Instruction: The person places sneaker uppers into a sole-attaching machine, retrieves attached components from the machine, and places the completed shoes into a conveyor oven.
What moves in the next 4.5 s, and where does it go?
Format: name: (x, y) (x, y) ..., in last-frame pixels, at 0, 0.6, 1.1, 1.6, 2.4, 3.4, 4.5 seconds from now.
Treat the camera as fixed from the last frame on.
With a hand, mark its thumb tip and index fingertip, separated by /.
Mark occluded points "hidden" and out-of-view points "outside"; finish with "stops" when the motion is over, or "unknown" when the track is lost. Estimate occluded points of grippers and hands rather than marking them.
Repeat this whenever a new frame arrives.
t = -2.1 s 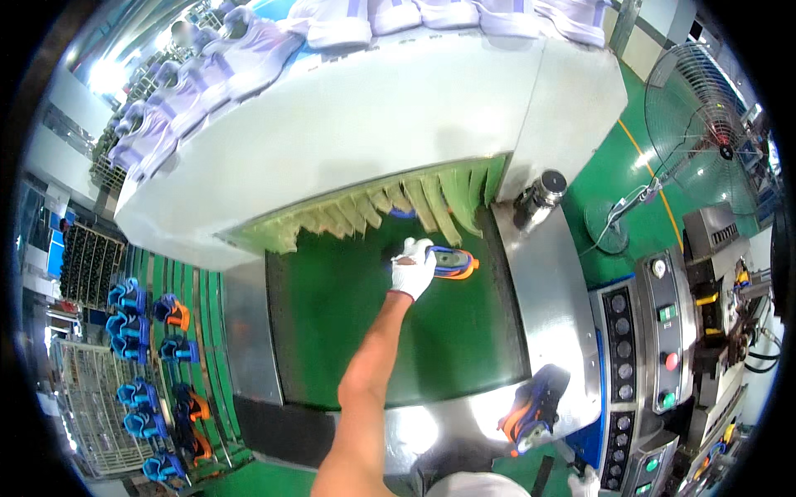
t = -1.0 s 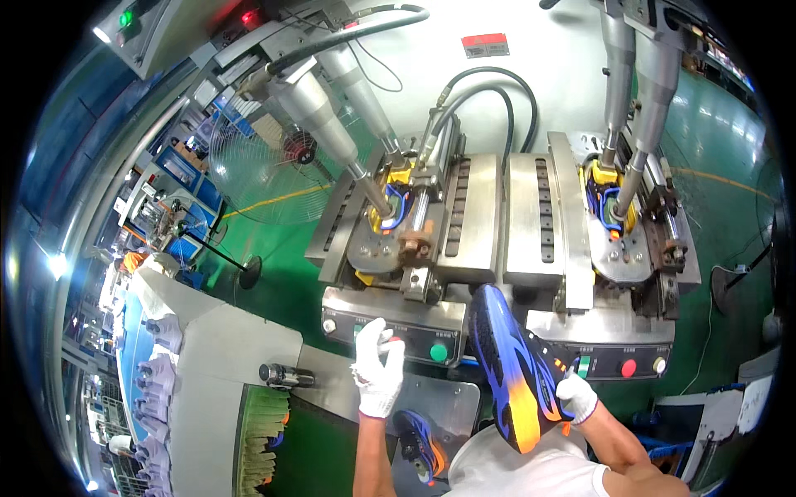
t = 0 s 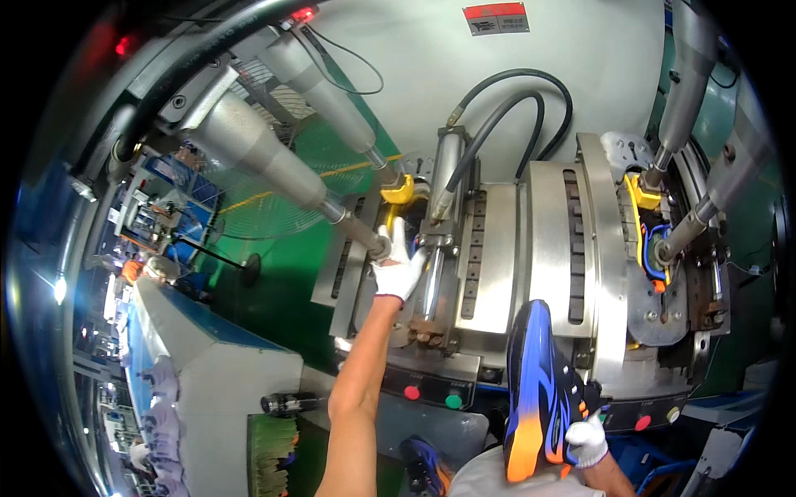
black, blue and orange sneaker: (542, 390) (510, 365) (434, 235) (437, 211) (405, 217) stops
black, blue and orange sneaker: (405, 231) (358, 304) (353, 474) (374, 484) outside hidden hidden
left hand: (415, 251)/(396, 219) (370, 300)/(343, 276) (381, 481)/(358, 474) (415, 479)/(386, 480) (411, 491)/(399, 486) outside/(658, 494) (352, 489)/(345, 484)
right hand: (565, 435)/(556, 380) (543, 396)/(539, 371) (428, 228)/(436, 220) (419, 202)/(421, 204) (431, 473)/(450, 461) unknown

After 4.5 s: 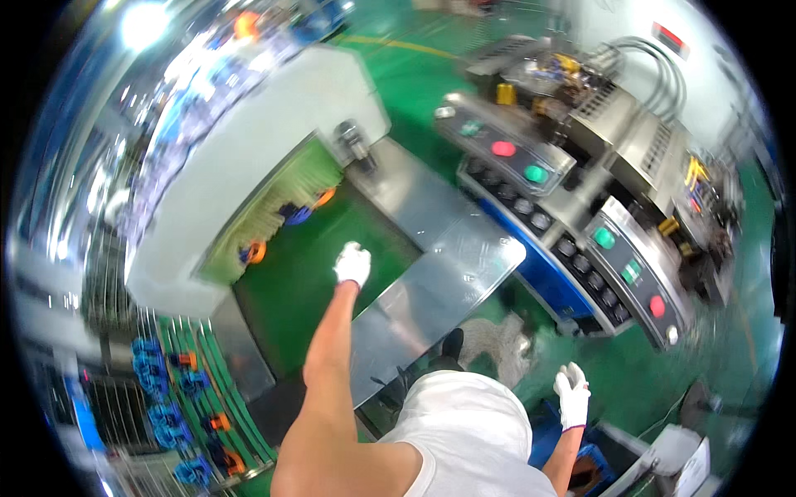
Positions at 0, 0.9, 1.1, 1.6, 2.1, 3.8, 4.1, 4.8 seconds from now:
black, blue and orange sneaker: (699, 193) (699, 193) (699, 193) (699, 193) (699, 193) (457, 262) (466, 260) (467, 257)
black, blue and orange sneaker: (252, 252) (260, 249) (267, 255) (479, 269) (681, 316) (684, 197) (703, 186) (703, 186)
black, blue and orange sneaker: (302, 209) (302, 209) (302, 209) (302, 209) (302, 209) (302, 209) (302, 209) (328, 205)
left hand: (365, 252)/(358, 247) (256, 261)/(252, 258) (275, 274)/(270, 270) (466, 271)/(468, 244) (673, 221)/(672, 198) (469, 274)/(449, 256) (465, 282)/(457, 259) (341, 219)/(330, 211)
right hand: (559, 377)/(570, 365) (551, 333)/(560, 329) (480, 300)/(487, 289) (472, 296)/(483, 286) (646, 355)/(655, 334) (677, 207)/(687, 204) (587, 272)/(601, 233) (573, 377)/(593, 366)

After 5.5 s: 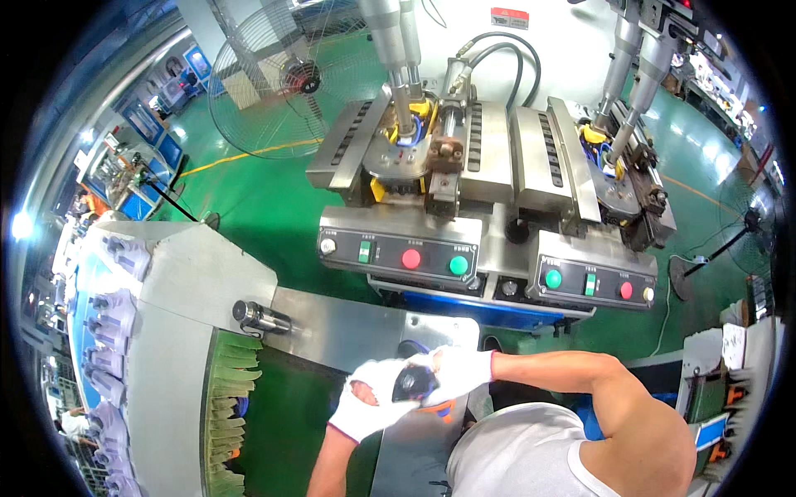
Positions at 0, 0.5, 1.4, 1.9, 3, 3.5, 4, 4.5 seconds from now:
black, blue and orange sneaker: (414, 125) (414, 125) (413, 148) (344, 319) (380, 404) (380, 410) (577, 369) (727, 394)
black, blue and orange sneaker: (417, 358) (417, 358) (417, 358) (417, 358) (417, 358) (427, 372) (607, 390) (708, 463)
black, blue and orange sneaker: (419, 385) (549, 229) (542, 229) (399, 158) (412, 159) hidden hidden hidden
left hand: (418, 399)/(409, 373) (410, 186)/(408, 170) (414, 144)/(402, 127) (351, 348)/(330, 333) (406, 404)/(388, 410) (398, 418)/(376, 419) (552, 398)/(539, 371) (715, 401)/(728, 374)
right hand: (424, 407)/(408, 372) (571, 283)/(546, 255) (566, 271)/(555, 254) (402, 145)/(400, 143) (462, 297)/(448, 255) (436, 380)/(450, 357) (601, 397)/(617, 386) (702, 461)/(708, 476)

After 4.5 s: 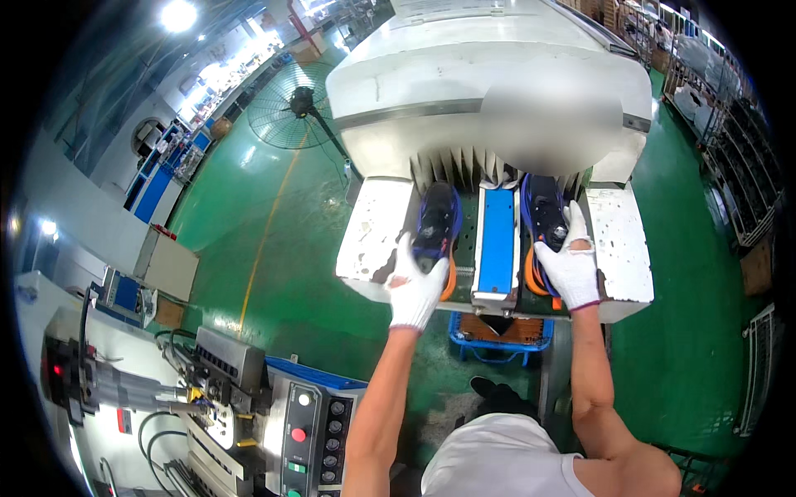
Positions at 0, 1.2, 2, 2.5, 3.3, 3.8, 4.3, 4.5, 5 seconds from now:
black, blue and orange sneaker: (435, 236) hidden hidden hidden (441, 182) (441, 182) (441, 182) hidden hidden
black, blue and orange sneaker: (546, 236) hidden hidden hidden (516, 192) (516, 192) (516, 192) hidden hidden
black, blue and orange sneaker: (218, 382) (218, 382) (218, 382) (218, 382) (225, 396) (220, 407) outside outside outside
black, blue and orange sneaker: hidden hidden outside outside (305, 421) (290, 410) (236, 389) (238, 388) (212, 401)
left hand: (443, 260)/(409, 234) outside outside outside (236, 392)/(232, 401) (222, 408)/(224, 411) outside outside outside
right hand: (542, 243)/(574, 204) (413, 426)/(396, 420) (402, 470)/(389, 455) outside (364, 425)/(353, 405) (342, 417)/(337, 397) (236, 391)/(239, 379) (241, 391)/(244, 380) (335, 455)/(300, 454)

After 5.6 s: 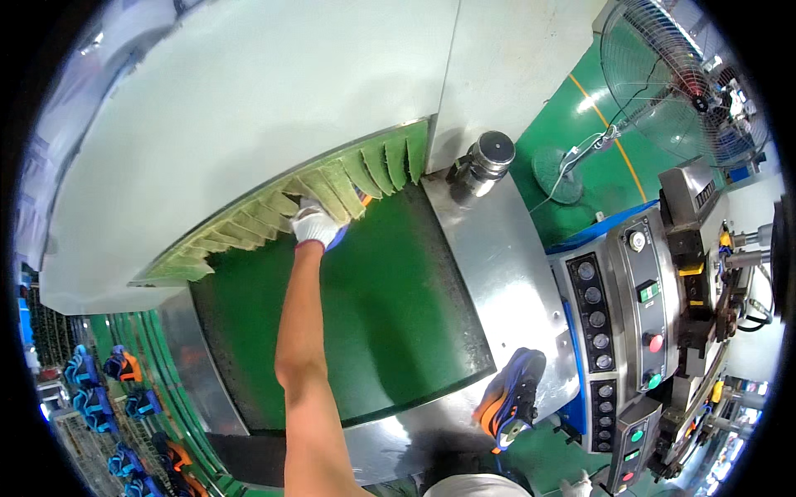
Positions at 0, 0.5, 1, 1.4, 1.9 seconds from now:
black, blue and orange sneaker: (333, 217) (423, 355) (612, 444) (669, 441) (672, 428)
left hand: (348, 214)/(325, 191) (414, 373)/(401, 346) (636, 443)/(661, 423) (704, 341)/(715, 331) (686, 273)/(697, 250)
right hand: (564, 482)/(581, 470) (533, 458)/(549, 428) (604, 457)/(606, 427) (652, 475)/(663, 436) (658, 467)/(661, 429)

